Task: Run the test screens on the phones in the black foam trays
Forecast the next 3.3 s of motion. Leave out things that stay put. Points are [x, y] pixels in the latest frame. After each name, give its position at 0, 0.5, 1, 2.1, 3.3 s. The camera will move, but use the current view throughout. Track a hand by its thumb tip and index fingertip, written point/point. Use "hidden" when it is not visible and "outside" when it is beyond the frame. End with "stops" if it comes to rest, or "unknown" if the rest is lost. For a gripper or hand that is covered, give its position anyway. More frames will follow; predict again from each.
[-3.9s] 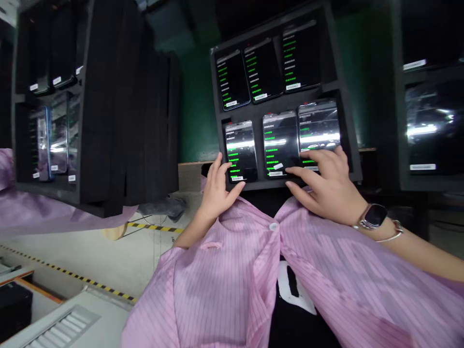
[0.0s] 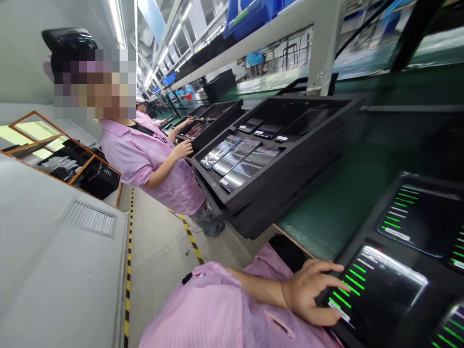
left hand: [347, 325]/[346, 291] [333, 269]/[343, 256] [339, 265]/[344, 250] [367, 312]/[370, 273] [354, 300]/[356, 283]

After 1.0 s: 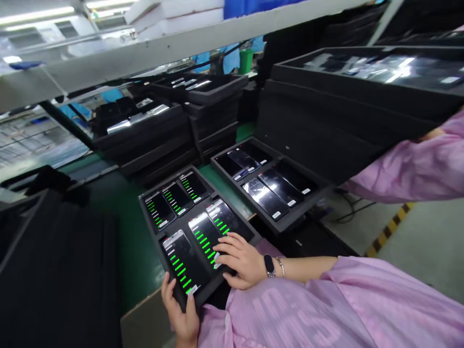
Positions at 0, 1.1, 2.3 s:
left hand: [187, 288]/[176, 279] [208, 294]/[188, 275] [204, 296]/[197, 284]
right hand: [225, 273]/[215, 262] [237, 283]/[227, 270] [236, 283]/[228, 277]

